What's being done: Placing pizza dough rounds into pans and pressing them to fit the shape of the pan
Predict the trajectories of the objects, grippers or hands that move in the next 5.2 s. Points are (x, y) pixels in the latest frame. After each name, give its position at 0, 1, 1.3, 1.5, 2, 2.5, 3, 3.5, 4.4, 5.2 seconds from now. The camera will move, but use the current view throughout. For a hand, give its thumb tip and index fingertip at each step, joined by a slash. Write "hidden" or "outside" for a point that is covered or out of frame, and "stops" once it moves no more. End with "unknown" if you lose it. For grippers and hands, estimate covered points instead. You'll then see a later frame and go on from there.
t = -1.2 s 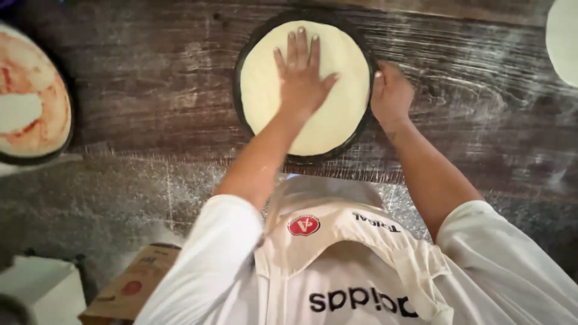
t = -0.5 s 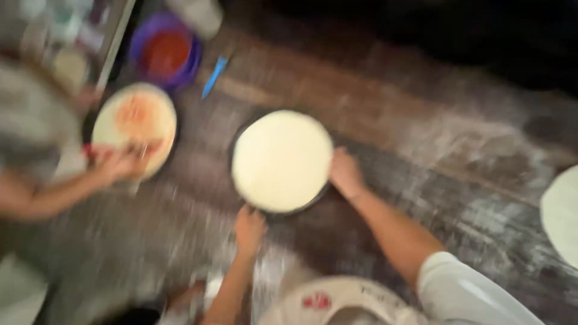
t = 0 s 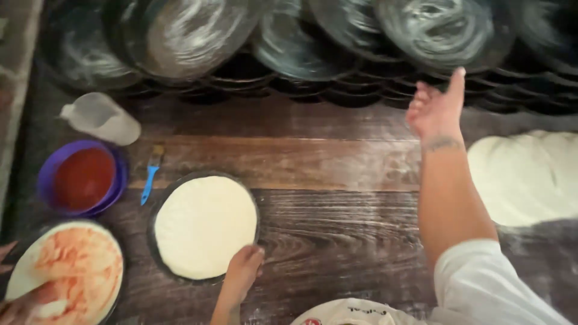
greased black round pan: (443, 23) (344, 246) (363, 243) (363, 243) (363, 243) (363, 243) (363, 243) (363, 243) (363, 243) (362, 250)
flat pizza dough round: (512, 181) (512, 181) (491, 183) (511, 181) (519, 168) (501, 196) (372, 277) (359, 252) (362, 241) (367, 251)
left hand: (261, 251)/(264, 260) (307, 252)/(283, 247) (445, 211)/(435, 212) (520, 203)/(516, 202) (544, 157)/(544, 146) (427, 189)/(456, 192) (307, 279)/(320, 260) (341, 270)/(329, 260) (348, 199)/(345, 198) (399, 236)/(382, 206)
right hand: (460, 71)/(420, 85) (484, 240)/(485, 242) (529, 211)/(544, 210) (526, 211)/(532, 212) (574, 177)/(561, 168) (470, 193)/(455, 179) (390, 263)/(385, 245) (382, 276)/(381, 265) (389, 208)/(394, 208) (404, 210)/(406, 215)

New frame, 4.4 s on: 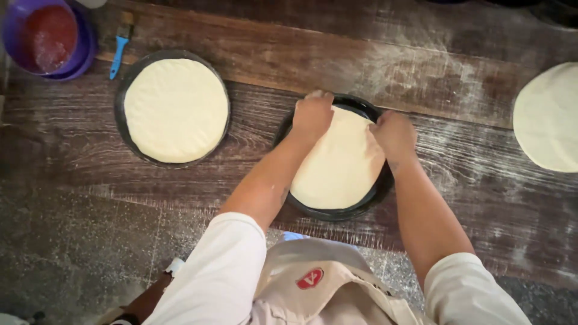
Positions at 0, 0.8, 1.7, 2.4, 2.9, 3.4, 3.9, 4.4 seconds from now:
greased black round pan: (334, 157) (333, 167) (332, 159) (324, 155) (291, 162) (275, 163) (275, 154) (274, 160)
flat pizza dough round: (338, 159) (336, 165) (326, 157) (322, 154) (289, 162) (271, 162) (271, 153) (273, 159)
left hand: (331, 109)/(329, 109) (373, 155)/(364, 120) (269, 153)/(269, 147) (269, 170)/(266, 171) (228, 159)/(231, 155) (273, 164)/(263, 141) (317, 151)/(298, 121) (291, 135)/(263, 111)
right hand: (375, 126)/(381, 128) (392, 133)/(395, 140) (278, 170)/(284, 138) (360, 129)/(369, 117) unknown

